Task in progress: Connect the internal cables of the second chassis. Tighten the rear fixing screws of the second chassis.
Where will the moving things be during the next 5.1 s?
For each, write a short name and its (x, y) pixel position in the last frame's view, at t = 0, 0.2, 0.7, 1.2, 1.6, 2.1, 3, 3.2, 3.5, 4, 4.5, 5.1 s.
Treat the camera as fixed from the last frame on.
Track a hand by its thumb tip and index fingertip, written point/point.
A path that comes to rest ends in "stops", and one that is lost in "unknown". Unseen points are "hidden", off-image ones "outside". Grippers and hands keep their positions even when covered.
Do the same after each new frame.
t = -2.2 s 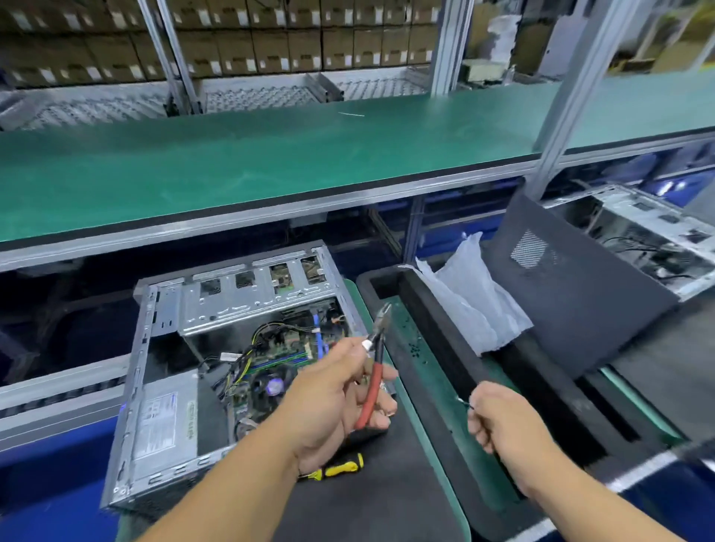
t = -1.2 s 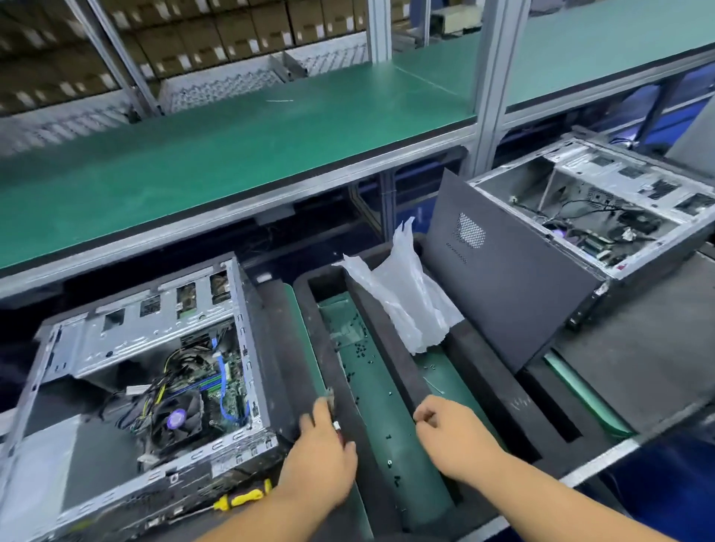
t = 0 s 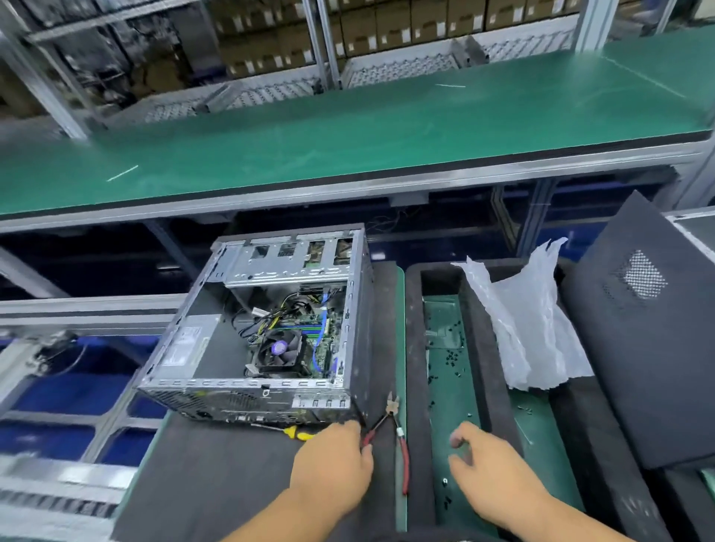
yellow and black screwdriver: (290, 431) (290, 431) (290, 431) (290, 431) (290, 431) (337, 423) (443, 405) (470, 415) (476, 469) (478, 448) (487, 405) (475, 436)
left hand: (370, 441)/(357, 446) (344, 442)/(338, 442) (367, 394)/(362, 405) (265, 376)/(275, 377) (291, 346)/(289, 353) (330, 439)/(331, 439) (445, 415)/(439, 407) (427, 405)/(437, 392) (386, 425)/(407, 421) (388, 432)/(404, 430) (433, 425)/(441, 430) (406, 441)/(417, 438)
right hand: (455, 458)/(452, 451) (445, 447)/(440, 442) (436, 431)/(428, 418) (450, 447)/(444, 434) (458, 435)/(445, 422) (435, 447)/(423, 442) (453, 402)/(446, 386) (481, 400)/(475, 395) (477, 450)/(469, 441) (489, 428)/(478, 421) (512, 385)/(500, 379) (482, 425)/(470, 417)

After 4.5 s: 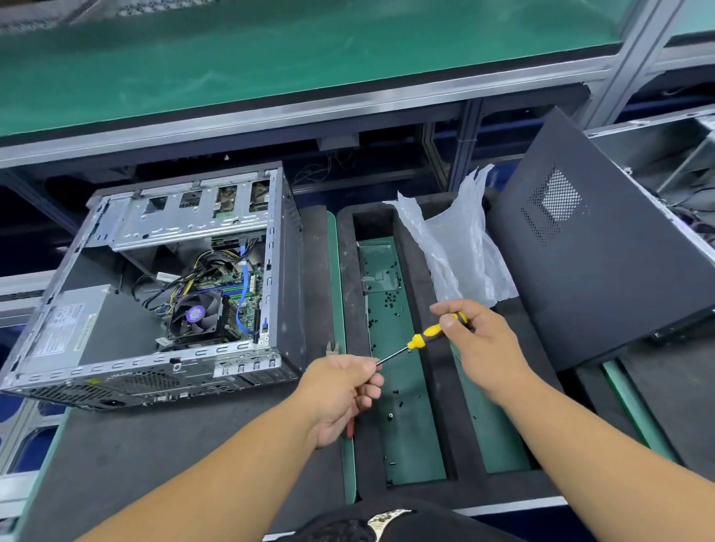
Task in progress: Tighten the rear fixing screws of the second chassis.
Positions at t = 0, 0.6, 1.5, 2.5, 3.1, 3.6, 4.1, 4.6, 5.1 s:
yellow and black screwdriver: (422, 339) (413, 368) (426, 376) (415, 340) (411, 410) (404, 444) (420, 354) (373, 364) (169, 438)
left hand: (372, 367)/(381, 370) (347, 386)/(358, 382) (353, 370)/(362, 366) (370, 365)/(388, 377) (340, 377)/(355, 365) (340, 390)/(355, 382) (349, 376)/(367, 382) (347, 373)/(353, 369) (271, 353)/(275, 359)
right hand: (445, 315)/(434, 311) (419, 359)/(408, 353) (425, 357)/(413, 355) (435, 312)/(421, 312) (414, 384)/(405, 388) (403, 417)/(394, 420) (444, 319)/(432, 323) (447, 322)/(434, 317) (396, 341)/(379, 337)

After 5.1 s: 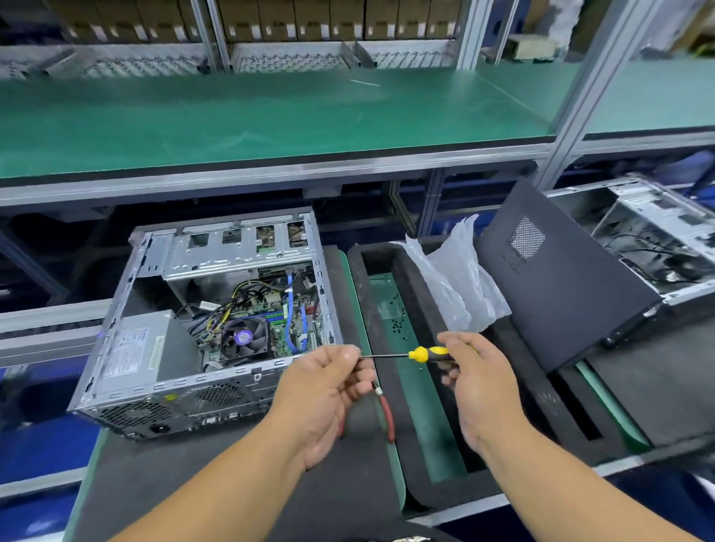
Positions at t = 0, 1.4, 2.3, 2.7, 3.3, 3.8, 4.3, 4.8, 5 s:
yellow and black screwdriver: (422, 354) (313, 432) (331, 423) (328, 414) (318, 408) (315, 405) stops
open computer chassis: (218, 322) (235, 316) (251, 313) stops
left hand: (355, 354)/(359, 358) (249, 382)/(236, 362) (289, 326)/(277, 339) (294, 318)/(295, 329) (288, 324)/(271, 343) (284, 327)/(264, 342) (267, 333)/(264, 344) (287, 322)/(265, 342) (288, 324)/(264, 342)
right hand: (448, 341)/(437, 337) (325, 449)/(311, 428) (343, 437)/(333, 422) (339, 424)/(330, 410) (330, 420)/(319, 407) (328, 416)/(316, 404) (328, 413)/(311, 403) (310, 407)/(310, 399) (303, 411)/(311, 414)

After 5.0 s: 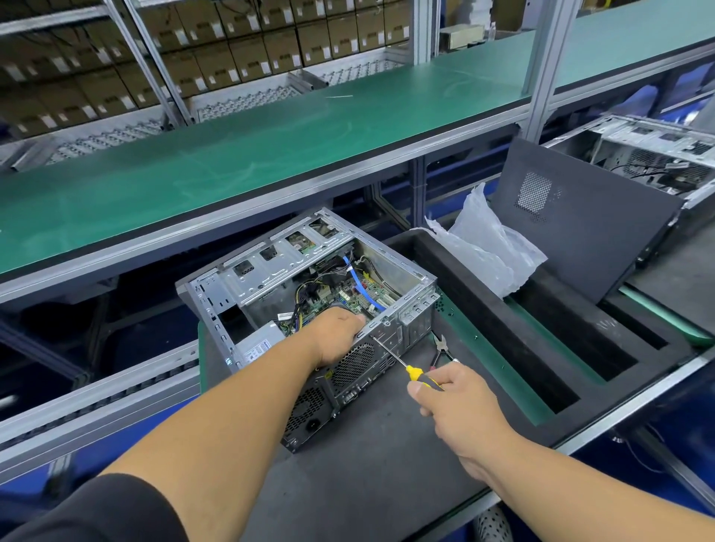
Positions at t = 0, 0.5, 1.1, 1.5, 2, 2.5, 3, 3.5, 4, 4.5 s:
yellow and black screwdriver: (416, 373) (414, 374) (410, 377) (414, 372) (407, 368) (409, 381) (409, 377) (392, 359) (410, 368) (394, 358)
right hand: (412, 382)/(419, 384) (408, 375)/(424, 392) (415, 366)/(415, 397) (405, 375)/(424, 386) (410, 363)/(420, 391) (411, 362)/(403, 404) (406, 358)/(408, 398) (391, 363)/(407, 385) (396, 366)/(419, 379) (397, 360)/(409, 385)

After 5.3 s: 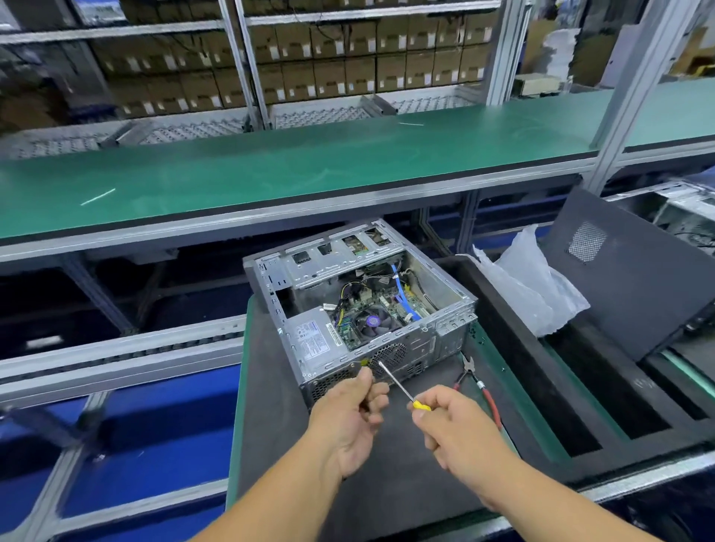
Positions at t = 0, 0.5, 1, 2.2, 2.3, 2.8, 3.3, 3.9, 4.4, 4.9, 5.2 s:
yellow and black screwdriver: (419, 406) (422, 420) (407, 423) (393, 406) (394, 405) (392, 399) (394, 411) (394, 409) (389, 414) (390, 414) (394, 404)
left hand: (371, 373)/(375, 381) (367, 380)/(373, 369) (370, 374)/(372, 372) (370, 369)/(376, 362) (369, 371)/(376, 362) (369, 367)/(377, 365) (370, 328)/(350, 345) stops
right hand: (414, 412)/(411, 415) (415, 424)/(414, 429) (401, 433)/(400, 436) (395, 408)/(387, 413) (395, 406)/(386, 411) (395, 400)/(385, 407) (395, 399)/(379, 402) (389, 397)/(387, 417) (389, 393)/(373, 431) (394, 392)/(377, 434) (383, 398)/(396, 425)

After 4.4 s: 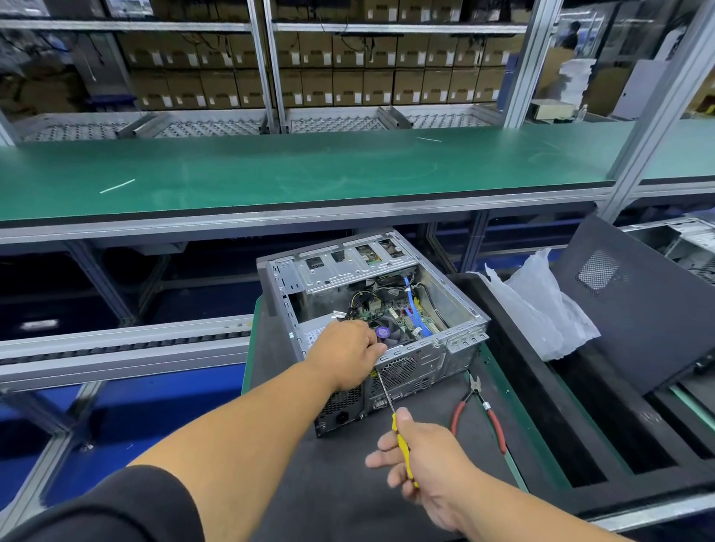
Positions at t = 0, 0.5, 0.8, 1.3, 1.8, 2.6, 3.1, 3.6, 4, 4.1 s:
yellow and black screwdriver: (398, 429) (399, 429) (404, 419) (398, 425) (395, 407) (402, 429) (401, 418) (400, 424) (402, 432) (402, 430)
right hand: (399, 408)/(380, 445) (404, 406)/(385, 448) (393, 412)/(405, 441) (397, 408)/(384, 440) (396, 408)/(390, 431) (386, 409)/(375, 421) (385, 414)/(391, 423) (400, 403)/(381, 419) (390, 406)/(387, 425) (394, 405)/(382, 425)

